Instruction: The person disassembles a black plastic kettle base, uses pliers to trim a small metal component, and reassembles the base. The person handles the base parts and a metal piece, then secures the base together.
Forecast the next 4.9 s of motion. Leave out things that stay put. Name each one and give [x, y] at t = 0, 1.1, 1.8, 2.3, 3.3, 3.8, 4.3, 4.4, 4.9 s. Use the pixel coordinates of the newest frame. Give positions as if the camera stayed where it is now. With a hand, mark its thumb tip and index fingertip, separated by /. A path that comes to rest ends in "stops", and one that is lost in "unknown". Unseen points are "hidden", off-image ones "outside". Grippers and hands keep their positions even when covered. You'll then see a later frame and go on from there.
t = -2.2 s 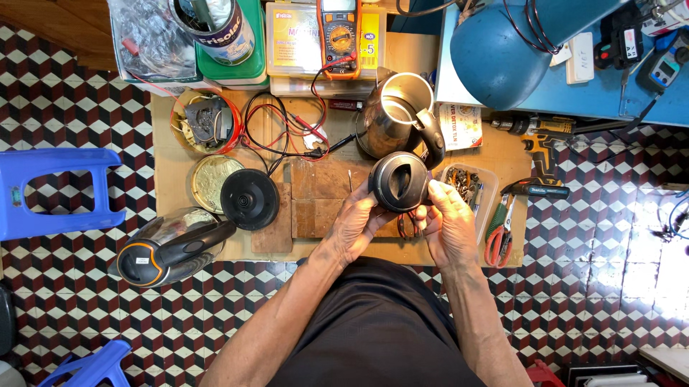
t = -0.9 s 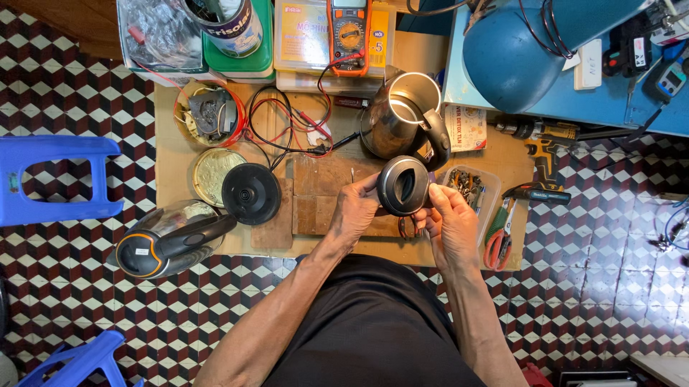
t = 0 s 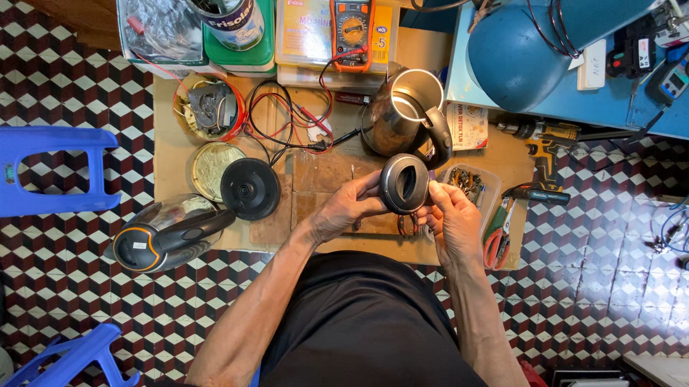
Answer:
round black plastic kettle lid: [405, 183] [402, 187] [391, 194] [389, 195] [399, 194] [408, 194] [410, 184] [412, 184] [429, 180]
left hand: [385, 205]/[395, 171] [397, 196]/[401, 173] [374, 168]/[400, 180] [372, 172]/[392, 182] [406, 219]/[400, 171] [413, 229]/[407, 178] [383, 182]/[391, 172] [403, 190]/[398, 169] [407, 206]/[411, 169]
right hand: [436, 185]/[428, 185] [430, 189]/[422, 183] [419, 193]/[412, 187] [416, 195]/[410, 191] [430, 183]/[410, 188] [417, 196]/[409, 176] [428, 193]/[423, 171] [430, 193]/[425, 172] [447, 189]/[441, 175]

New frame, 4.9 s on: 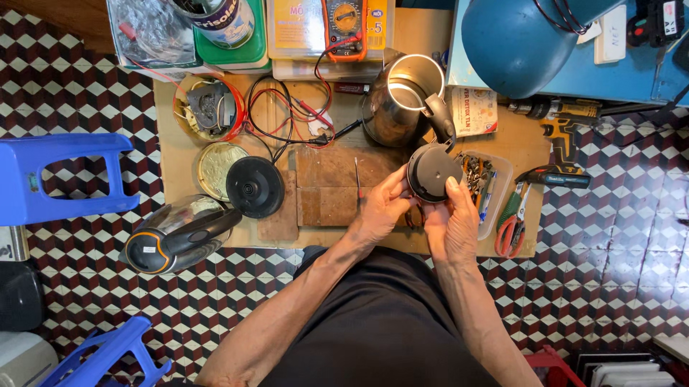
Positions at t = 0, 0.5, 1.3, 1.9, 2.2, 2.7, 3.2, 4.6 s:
round black plastic kettle lid: [434, 173] [434, 179] [429, 181] [423, 185] [424, 188] [418, 188] [413, 190] [392, 225]
left hand: [411, 201]/[415, 161] [407, 183]/[414, 168] [404, 184]/[410, 171] [423, 172]/[416, 172] [431, 183]/[416, 174] [417, 173]/[414, 174] [414, 179]/[402, 175] [369, 204]/[392, 195]
right hand: [452, 182]/[447, 167] [449, 186]/[443, 178] [445, 191]/[443, 183] [434, 200]/[443, 178] [434, 207]/[445, 182] [432, 200]/[437, 177] [435, 191]/[427, 176] [408, 219]/[407, 199]

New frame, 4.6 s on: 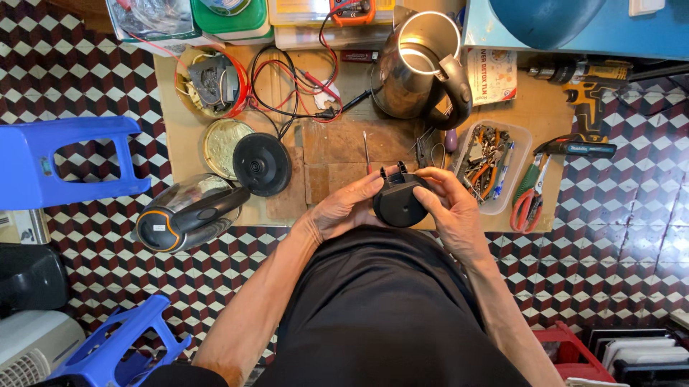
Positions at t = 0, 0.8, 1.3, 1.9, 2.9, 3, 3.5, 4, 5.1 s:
round black plastic kettle lid: [402, 200] [398, 186] [393, 161] [402, 164] [406, 168] [405, 168] [407, 169] [413, 170] [407, 176]
left hand: [376, 177]/[401, 169] [396, 171]/[400, 161] [376, 150]/[379, 142] [395, 167]/[392, 148] [403, 183]/[394, 147] [402, 183]/[392, 148] [405, 184]/[392, 157] [401, 194]/[388, 146] [388, 184]/[392, 160]
right hand: [419, 193]/[418, 172] [413, 178]/[423, 156] [411, 157]/[409, 139] [423, 168]/[422, 144] [423, 168]/[420, 144] [422, 168]/[420, 145] [420, 160]/[423, 142] [432, 157]/[428, 142] [398, 194]/[422, 147]

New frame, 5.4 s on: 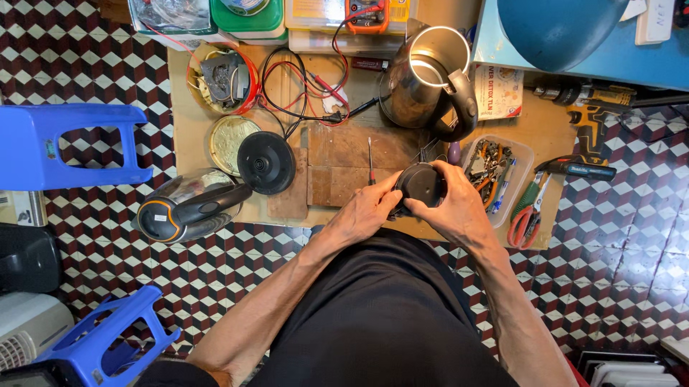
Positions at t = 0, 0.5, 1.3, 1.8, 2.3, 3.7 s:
round black plastic kettle lid: [420, 187] [421, 188] [417, 190] [410, 189] [404, 155] [401, 218]
left hand: [397, 191]/[409, 168] [400, 191]/[408, 168] [398, 180]/[410, 169] [394, 175]/[405, 167] [392, 161]/[390, 145] [396, 200]/[405, 196]
right hand: [409, 203]/[432, 165] [410, 203]/[432, 168] [406, 206]/[431, 166] [404, 207]/[426, 160] [427, 173]/[429, 152] [420, 209]/[410, 200]

